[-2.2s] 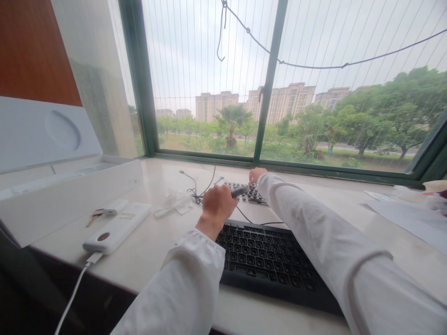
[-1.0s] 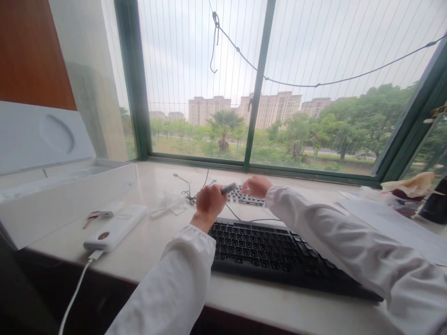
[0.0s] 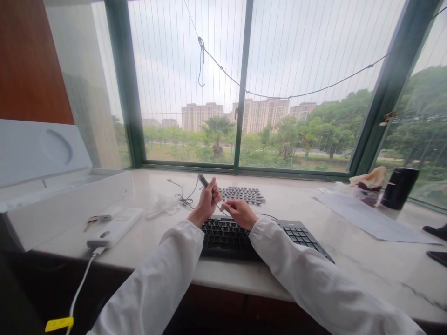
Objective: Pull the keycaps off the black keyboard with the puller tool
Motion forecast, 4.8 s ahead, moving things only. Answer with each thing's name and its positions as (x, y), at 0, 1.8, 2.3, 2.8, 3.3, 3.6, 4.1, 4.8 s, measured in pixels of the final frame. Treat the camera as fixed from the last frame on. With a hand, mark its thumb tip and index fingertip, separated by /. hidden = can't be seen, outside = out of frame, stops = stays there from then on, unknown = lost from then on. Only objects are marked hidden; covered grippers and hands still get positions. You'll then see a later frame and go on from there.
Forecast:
dark grey pen-shaped puller tool: (205, 182) (208, 189) stops
left hand: (216, 178)/(213, 190) (218, 190)/(214, 198) (217, 191)/(214, 198) stops
right hand: (222, 205)/(221, 211) (222, 219)/(222, 218) stops

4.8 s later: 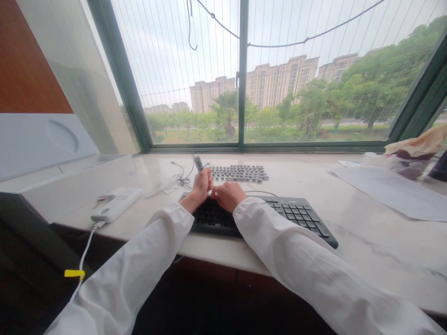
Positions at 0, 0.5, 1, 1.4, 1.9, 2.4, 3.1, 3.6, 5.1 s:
dark grey pen-shaped puller tool: (200, 166) (201, 165) (198, 165) (196, 167) (199, 166) (201, 166) (200, 166) (196, 169) (189, 166)
left hand: (213, 170)/(205, 177) (214, 172)/(206, 175) (211, 173)/(204, 175) (209, 171)/(203, 177) (212, 171)/(205, 176) (214, 172)/(207, 175) (213, 171)/(205, 176) (210, 172)/(202, 176) (201, 158)/(199, 169)
right hand: (214, 196)/(215, 195) (214, 195)/(215, 197) (214, 196)/(215, 196) (214, 196)/(215, 197) (214, 196)/(214, 192) (214, 196)/(215, 194) (214, 195)/(215, 196) (213, 196)/(217, 196) (215, 182)/(217, 187)

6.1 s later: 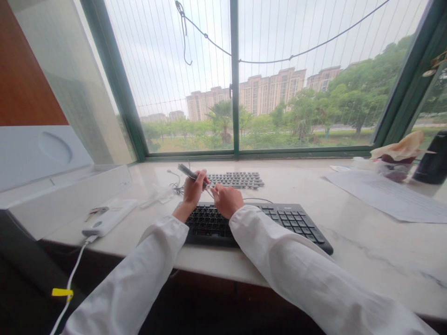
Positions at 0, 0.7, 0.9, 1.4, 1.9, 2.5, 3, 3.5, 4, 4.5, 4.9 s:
left hand: (205, 171)/(208, 182) (202, 171)/(202, 173) (200, 170)/(199, 172) (199, 171)/(193, 180) (200, 172)/(195, 180) (197, 172)/(191, 183) (200, 177)/(192, 183) (211, 184)/(200, 185) (212, 187)/(201, 186) stops
right hand: (213, 189)/(216, 193) (210, 192)/(214, 196) (210, 193)/(214, 198) (208, 195)/(213, 199) (209, 195)/(214, 199) (207, 194)/(212, 199) (212, 199)/(215, 200) (210, 205)/(211, 205) stops

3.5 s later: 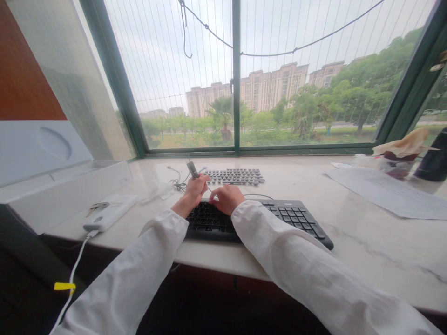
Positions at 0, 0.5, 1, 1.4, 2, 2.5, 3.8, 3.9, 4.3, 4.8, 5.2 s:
dark grey pen-shaped puller tool: (193, 171) (196, 172) (193, 172) (193, 172) (197, 171) (197, 171) (197, 172) (196, 173) (188, 176) (185, 169) (193, 170)

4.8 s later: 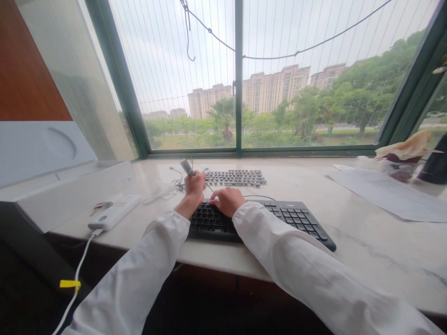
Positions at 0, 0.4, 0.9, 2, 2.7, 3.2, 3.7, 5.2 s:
dark grey pen-shaped puller tool: (188, 169) (196, 171) (200, 172) (196, 172) (192, 176) (193, 175) (183, 183) (188, 177)
left hand: (206, 178)/(196, 180) (213, 182)/(203, 182) (215, 184)/(206, 183) (213, 184)/(205, 184) (209, 185)/(201, 185) (211, 183)/(204, 184) (205, 185)/(197, 186) (208, 187)/(197, 184)

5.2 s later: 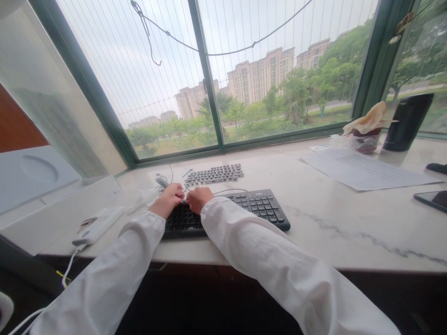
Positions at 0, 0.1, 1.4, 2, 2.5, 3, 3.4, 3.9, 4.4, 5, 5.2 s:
dark grey pen-shaped puller tool: (163, 183) (166, 181) (165, 182) (172, 179) (176, 177) (169, 177) (186, 182) (194, 187) (193, 187) (184, 183) (179, 180)
left hand: (184, 189)/(173, 188) (186, 189)/(176, 187) (186, 188)/(179, 189) (188, 187)/(182, 191) (191, 188)/(185, 191) (173, 183)/(176, 188) (184, 184)/(185, 186) (196, 187)/(196, 183) (194, 187)/(193, 183) (186, 183)/(186, 181) (183, 181)/(182, 180)
right hand: (188, 203)/(190, 201) (188, 203)/(190, 202) (188, 204)/(189, 200) (187, 203)/(190, 200) (190, 202)/(193, 200) (187, 195)/(191, 194) (196, 181)/(200, 184) (200, 185)/(198, 186) (198, 187)/(200, 188) (196, 181)/(198, 178) (195, 181)/(197, 178)

